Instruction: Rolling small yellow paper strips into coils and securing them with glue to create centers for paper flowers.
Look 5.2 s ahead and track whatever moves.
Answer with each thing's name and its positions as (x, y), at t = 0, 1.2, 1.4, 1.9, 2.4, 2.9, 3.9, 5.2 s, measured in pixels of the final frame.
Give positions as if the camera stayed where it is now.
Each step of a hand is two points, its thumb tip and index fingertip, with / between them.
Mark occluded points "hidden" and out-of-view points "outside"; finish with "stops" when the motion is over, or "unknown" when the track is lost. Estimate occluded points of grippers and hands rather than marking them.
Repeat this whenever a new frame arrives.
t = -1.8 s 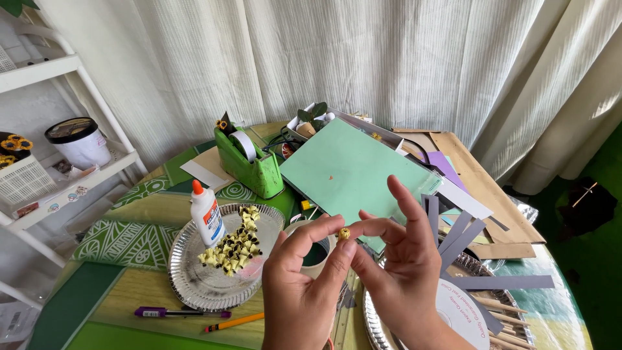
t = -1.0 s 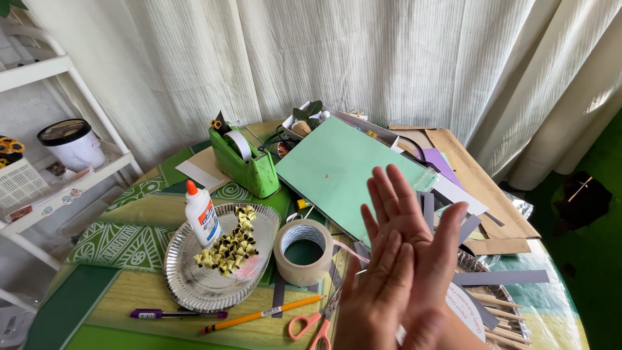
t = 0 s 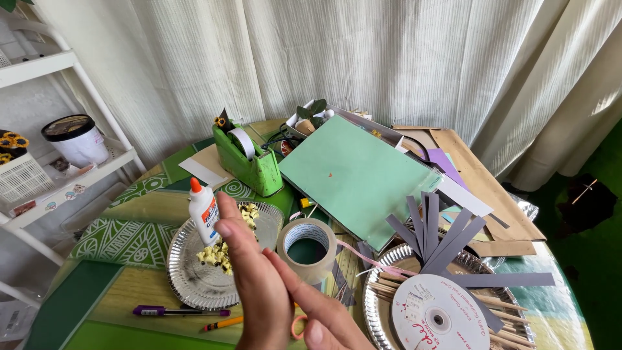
left hand: (218, 230)/(221, 194) (326, 255)/(332, 231) (329, 262)/(330, 232) (328, 256)/(332, 239) (320, 263)/(322, 254) (320, 257)/(328, 250) (326, 244)/(324, 235) (331, 248)/(325, 245)
right hand: (305, 320)/(273, 256) (340, 240)/(328, 214) (344, 245)/(331, 215) (344, 242)/(331, 219) (333, 257)/(343, 235) (339, 246)/(338, 239) (332, 248)/(336, 240) (336, 250)/(338, 235)

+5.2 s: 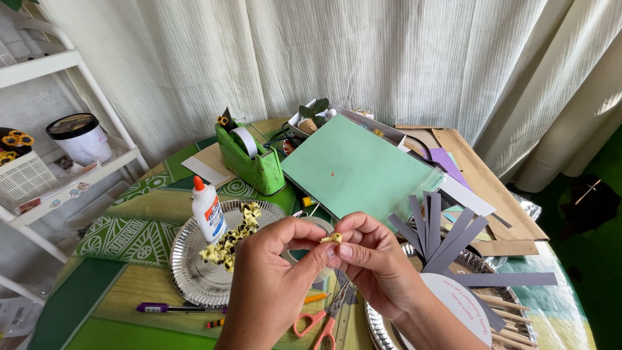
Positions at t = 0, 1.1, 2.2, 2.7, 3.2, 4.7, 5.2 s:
small yellow paper coil: (333, 238) (321, 235) (316, 245) (319, 244) (330, 228) stops
white glue bottle with orange cap: (208, 211) (208, 211) (208, 211) (237, 203) (258, 207) (263, 205) (264, 205)
left hand: (335, 245)/(328, 242) (324, 239)/(326, 233) (178, 212)/(210, 204) (239, 204)/(219, 194) (268, 208)/(250, 190) (286, 209)/(256, 187) (289, 211)/(260, 189)
right hand: (340, 247)/(342, 232) (334, 241)/(328, 220) (321, 244)/(321, 226) (325, 244)/(324, 227) (334, 234)/(330, 219) stops

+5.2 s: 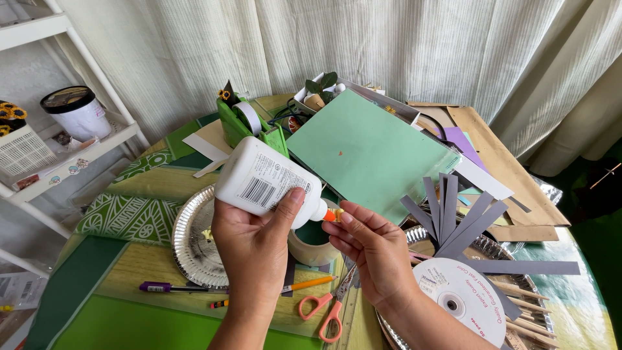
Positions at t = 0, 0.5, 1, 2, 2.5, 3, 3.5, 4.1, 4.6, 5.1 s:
small yellow paper coil: (338, 214) (337, 213) (336, 212) (332, 215) (330, 219) (329, 217) (329, 215) (327, 219) (328, 223) (325, 231)
white glue bottle with orange cap: (270, 185) (271, 184) (266, 184) (201, 192) (201, 190) (199, 192) (199, 204) stops
left hand: (298, 192)/(265, 167) (299, 193)/(265, 169) (295, 190)/(261, 169) (189, 181)/(208, 182) (182, 187)/(212, 190) (177, 195)/(204, 194) (185, 210)/(210, 206) (332, 237)/(327, 206) (336, 235)/(329, 215) (327, 239)/(325, 227)
right hand: (343, 216)/(339, 205) (343, 215)/(340, 205) (343, 216)/(341, 205) (341, 217)/(339, 206) (339, 221)/(337, 208) (338, 220)/(336, 206) (338, 218)/(336, 206) (334, 218)/(335, 200) (334, 223)/(338, 200) (332, 229)/(338, 204)

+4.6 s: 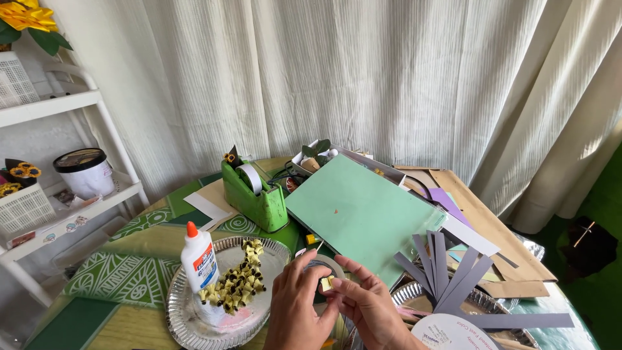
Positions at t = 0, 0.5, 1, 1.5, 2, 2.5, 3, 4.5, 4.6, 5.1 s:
small yellow paper coil: (328, 283) (324, 292) (327, 297) (330, 296) (331, 293) (335, 289) hidden hidden hidden hidden
left hand: (336, 296)/(328, 274) (327, 300)/(325, 287) (330, 307)/(331, 292) (336, 306)/(333, 290) (336, 302)/(333, 286) (336, 302)/(335, 283) (337, 302)/(337, 284) (337, 305)/(342, 287) stops
right hand: (333, 283)/(336, 259) (331, 289)/(336, 264) (332, 296)/(329, 266) (332, 296)/(324, 266) (333, 293)/(328, 264) (336, 289)/(327, 265) (336, 289)/(325, 265) stops

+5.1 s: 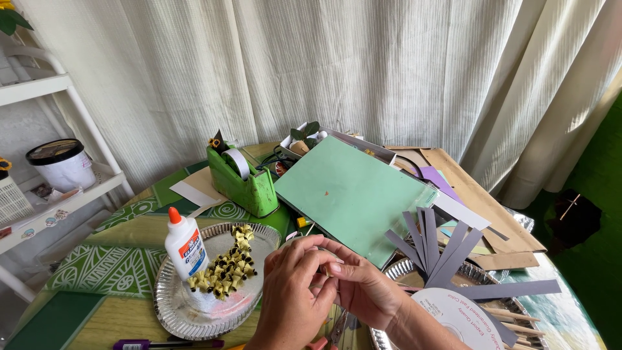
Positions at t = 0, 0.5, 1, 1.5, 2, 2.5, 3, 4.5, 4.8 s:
small yellow paper coil: hidden (329, 266) (330, 264) (331, 263) (331, 262) (328, 264) (309, 245) (325, 258) (324, 257)
left hand: (327, 277)/(331, 264) (326, 275)/(329, 261) (328, 277)/(331, 261) (327, 281)/(333, 261) (317, 268)/(321, 257) (325, 264)/(328, 268) (306, 248)/(308, 243) (320, 257)/(323, 259) (320, 257)/(321, 257)
right hand: (329, 268)/(312, 243) (330, 268)/(312, 244) (330, 267)/(314, 241) (331, 269)/(314, 242) (323, 269)/(341, 216) (324, 270)/(338, 221) (325, 268)/(344, 216) stops

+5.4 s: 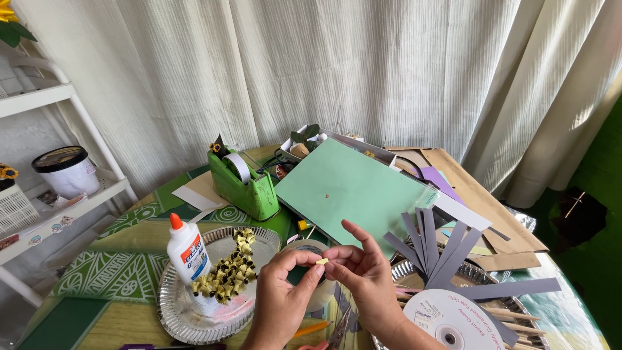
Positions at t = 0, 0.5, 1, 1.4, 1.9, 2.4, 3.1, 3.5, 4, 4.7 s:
right hand: (327, 265)/(343, 223) (325, 269)/(341, 223) (325, 269)/(342, 224) (326, 268)/(341, 225) (326, 269)/(340, 226) (325, 267)/(341, 225) (334, 259)/(340, 226) (325, 264)/(321, 259) (326, 263)/(323, 260) (326, 263)/(318, 256)

